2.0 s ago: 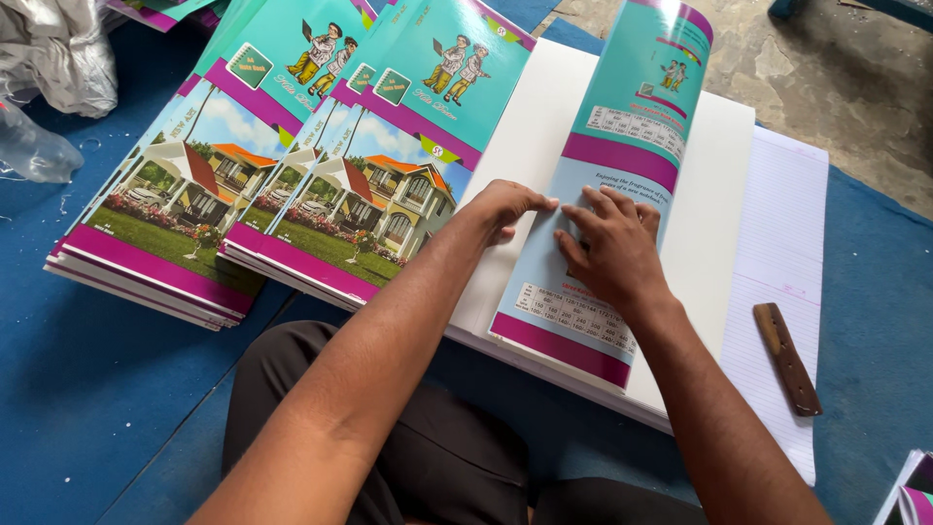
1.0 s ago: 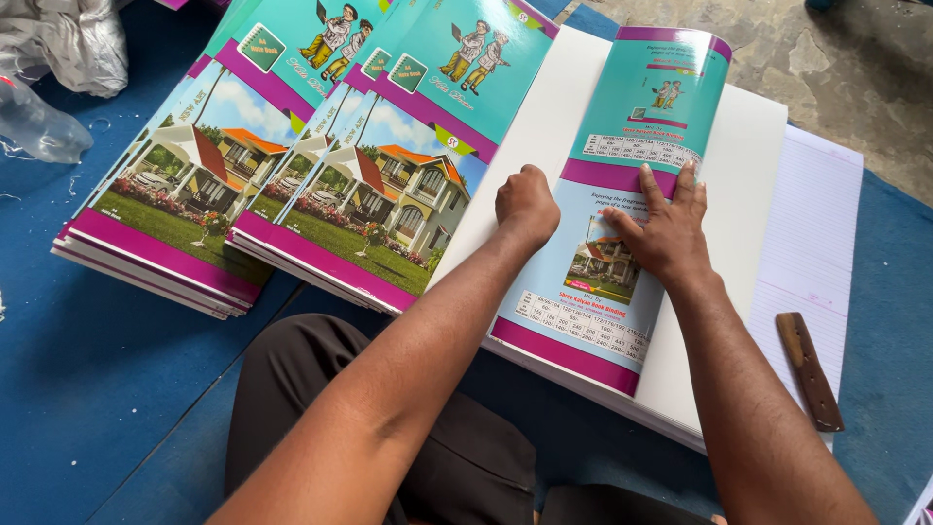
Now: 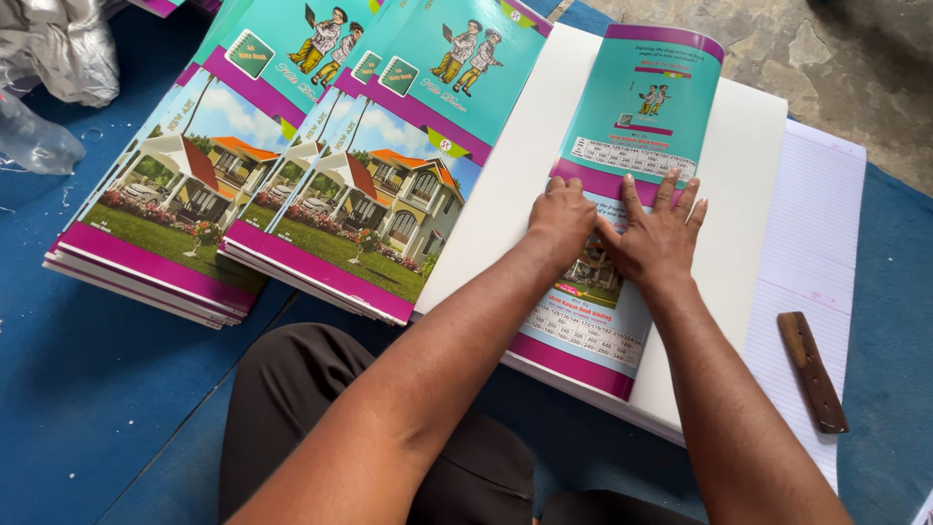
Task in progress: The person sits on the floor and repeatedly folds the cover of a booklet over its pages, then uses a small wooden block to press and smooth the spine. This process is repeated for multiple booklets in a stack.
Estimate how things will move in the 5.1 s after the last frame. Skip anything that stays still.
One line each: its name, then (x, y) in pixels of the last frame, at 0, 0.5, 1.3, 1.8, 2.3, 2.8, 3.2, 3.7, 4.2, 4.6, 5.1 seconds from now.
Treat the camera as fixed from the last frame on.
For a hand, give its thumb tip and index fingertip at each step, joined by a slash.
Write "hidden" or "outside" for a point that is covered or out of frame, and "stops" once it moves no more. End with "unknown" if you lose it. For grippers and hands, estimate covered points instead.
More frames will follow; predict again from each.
small brown wooden block: (812, 370) (812, 370) (812, 370) (822, 372) (816, 311) (674, 275) (684, 225) (690, 165) (701, 121) (712, 92) (716, 80)
left hand: (576, 240)/(578, 215) (578, 276)/(575, 224) (583, 275)/(603, 207) (580, 275)/(603, 208) (580, 275)/(601, 207) (580, 271)/(611, 199) (581, 273)/(618, 202) (579, 274)/(617, 200) (578, 272)/(613, 198) (572, 269)/(607, 198) (584, 253)/(603, 202)
right hand: (591, 218)/(628, 176) (597, 218)/(627, 179) (747, 267)/(764, 239) (794, 369)/(822, 339) (786, 318)/(794, 305) (670, 293)/(658, 254) (681, 247)/(674, 210) (692, 192)/(690, 156) (702, 149)/(705, 117) (710, 122)/(721, 87) (714, 109)/(723, 78)

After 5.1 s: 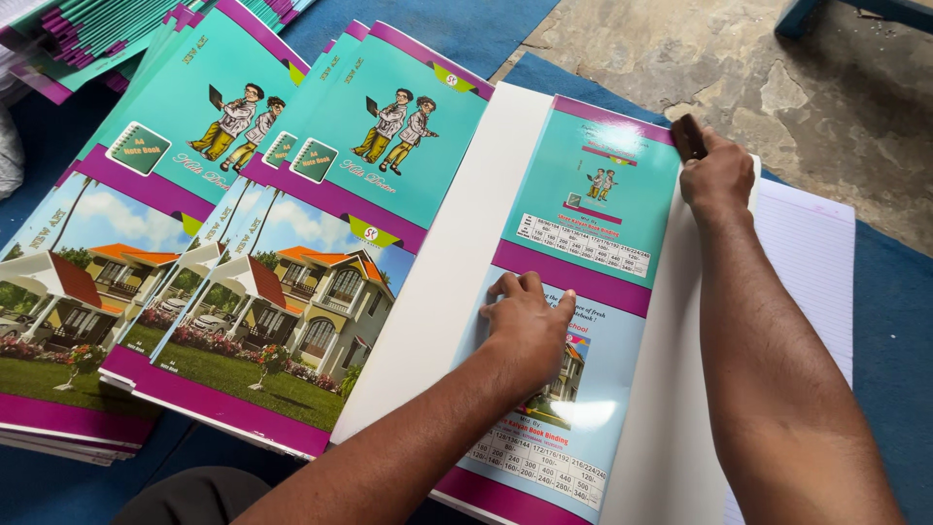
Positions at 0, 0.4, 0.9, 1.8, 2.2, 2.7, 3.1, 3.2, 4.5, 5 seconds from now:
small brown wooden block: (691, 143) (674, 178) (660, 251) (631, 476) outside outside (785, 512) (818, 510) outside outside
teal and magenta booklet cover sheet: (569, 289) (573, 291) (574, 292) (574, 299) (575, 296) (579, 293) (577, 290) (580, 293) (564, 300) (508, 294)
left hand: (547, 357)/(567, 289) (542, 367)/(571, 288) (539, 379)/(557, 278) (543, 380)/(544, 299) (545, 379)/(545, 289) (547, 373)/(552, 288) (550, 346)/(552, 309) (567, 356)/(570, 313) (621, 346)/(617, 344) (539, 259)/(527, 240)
right hand: (695, 163)/(702, 127) (687, 196)/(684, 158) (669, 261)/(663, 220) (639, 445)/(612, 402) (643, 523)/(594, 488) outside/(599, 496) (752, 448)/(746, 410) (784, 444)/(787, 416) (705, 432)/(730, 411) (705, 434)/(729, 416)

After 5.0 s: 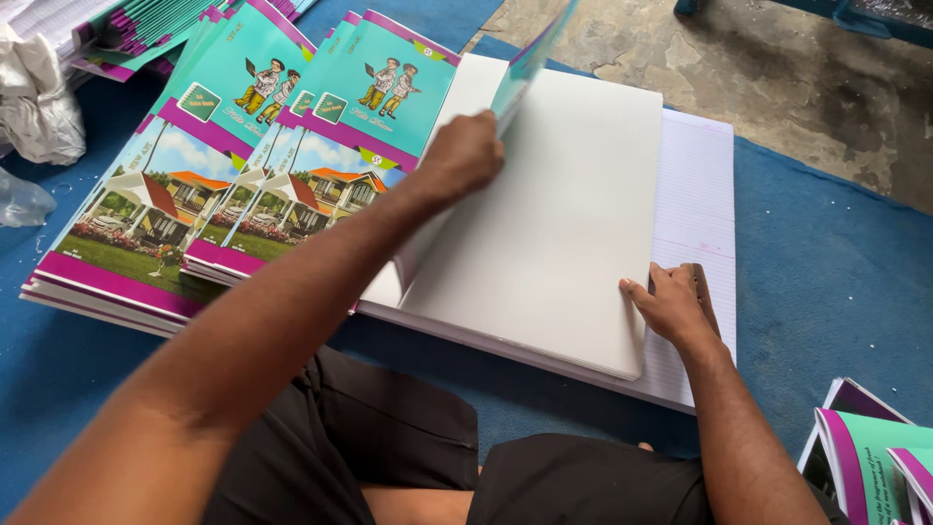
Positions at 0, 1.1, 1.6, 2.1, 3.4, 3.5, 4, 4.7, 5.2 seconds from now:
teal and magenta booklet cover sheet: (474, 168) (348, 158) (347, 164) (351, 149) stops
teal and magenta booklet cover sheet: (539, 219) (539, 219) (539, 219) (531, 202) (576, 213) (575, 210) (572, 211) (555, 178) (552, 183)
left hand: (492, 142)/(484, 136) (276, 140)/(268, 120) (298, 156)/(280, 126) (382, 165)/(367, 137) (469, 219)/(460, 215) (468, 219)/(461, 216) (462, 213)/(462, 188) (494, 191)/(485, 199) (489, 194)/(473, 198)
right hand: (621, 281)/(641, 275) (619, 283)/(637, 273) (605, 276)/(648, 268) (635, 255)/(645, 238) (694, 231)/(697, 198) (688, 233)/(689, 193) (594, 223)/(603, 184) (494, 226)/(501, 200) (536, 186)/(568, 140)

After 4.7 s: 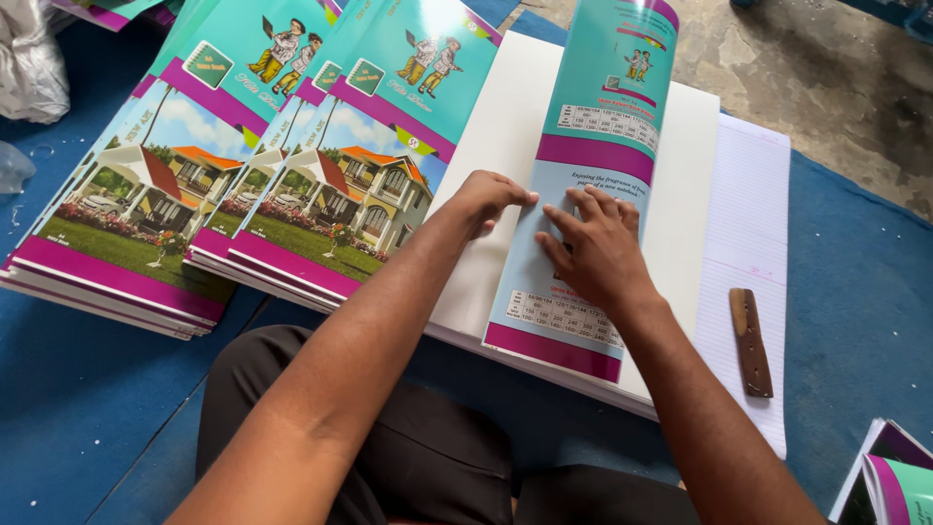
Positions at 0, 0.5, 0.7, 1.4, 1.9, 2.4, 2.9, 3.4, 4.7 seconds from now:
small brown wooden block: (751, 341) (751, 341) (751, 341) (751, 341) (751, 341) (751, 341) (751, 341) hidden (641, 254)
teal and magenta booklet cover sheet: (593, 182) (586, 186) (589, 189) (586, 198) (590, 202) (588, 199) (589, 198) (589, 204) (581, 203)
left hand: (538, 197)/(526, 203) (530, 198)/(511, 201) (523, 207)/(497, 191) (502, 201)/(496, 189) (517, 195)/(521, 189) (563, 229)/(551, 214) (557, 264)/(578, 196) (550, 267)/(578, 205) (547, 265)/(570, 214)
right hand: (541, 239)/(550, 209) (588, 197)/(626, 148) (581, 205)/(619, 157) (573, 211)/(610, 165) (570, 214)/(609, 170) (572, 213)/(604, 176) (572, 210)/(603, 175) (656, 234)/(667, 214) (649, 275)/(641, 246)

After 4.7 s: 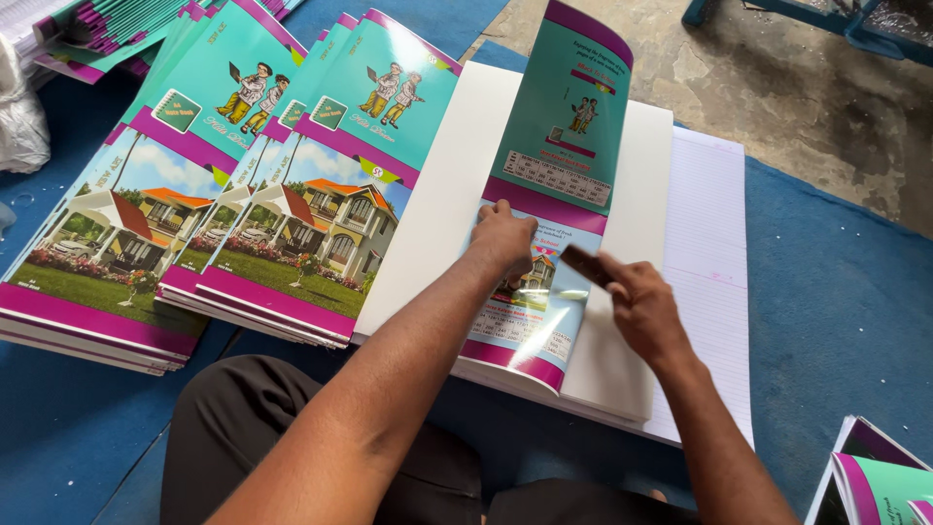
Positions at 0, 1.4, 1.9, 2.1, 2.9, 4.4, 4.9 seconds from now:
small brown wooden block: (592, 268) (613, 153) (629, 119) (632, 112) (621, 134) (567, 338) (564, 378)
left hand: (512, 282)/(532, 231) (518, 276)/(535, 222) (527, 268)/(531, 227) (527, 267)/(529, 227) (514, 279)/(531, 226) stops
right hand: (609, 286)/(600, 258) (622, 172)/(624, 145) (632, 138)/(645, 114) (634, 129)/(646, 108) (623, 152)/(631, 128) (582, 349)/(562, 325) (579, 382)/(557, 363)

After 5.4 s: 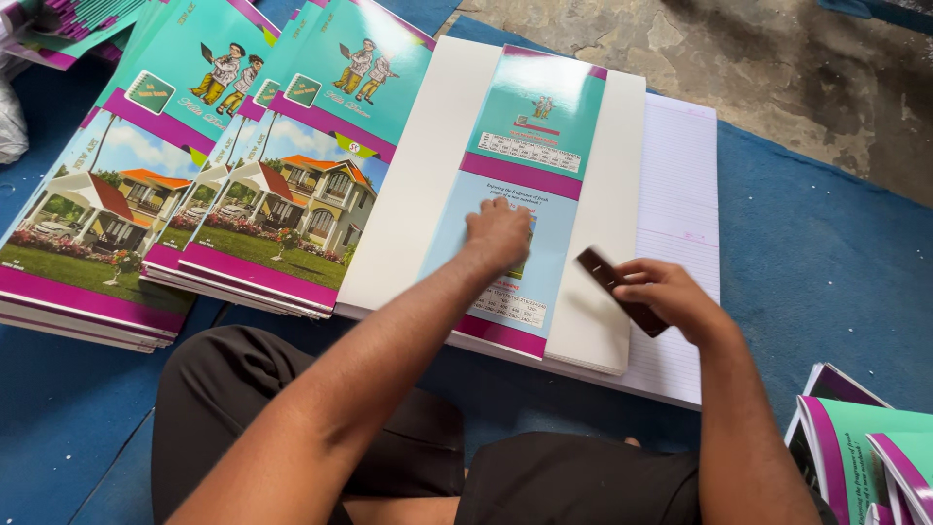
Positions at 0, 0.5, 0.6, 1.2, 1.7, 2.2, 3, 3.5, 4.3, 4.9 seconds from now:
small brown wooden block: (621, 290) (691, 304) (666, 321) (666, 321) (666, 321) (666, 321) (666, 321) (666, 321) (666, 321) hidden
teal and magenta booklet cover sheet: (518, 193) (512, 195) (512, 192) (501, 174) (461, 156) (407, 141) (322, 154) (322, 146) stops
booklet cover sheet with white inner face: hidden hidden hidden hidden (486, 224) (486, 224) (486, 224) (486, 224) (496, 197) (530, 210)
left hand: (521, 243)/(519, 219) (556, 268)/(539, 207) (560, 264)/(539, 206) (547, 213)/(551, 209) (473, 158)/(494, 128) (393, 140)/(368, 90) (254, 159)/(245, 119) (310, 177)/(310, 149) (397, 191)/(386, 184) (438, 225)/(431, 210)
right hand: (618, 291)/(615, 276) (673, 296)/(698, 283) (666, 285)/(694, 274) (601, 272)/(630, 275) (606, 276)/(626, 278) (607, 273)/(627, 278) (602, 270)/(628, 272) (598, 265)/(631, 271) (645, 250)/(646, 235) (683, 227)/(689, 205)

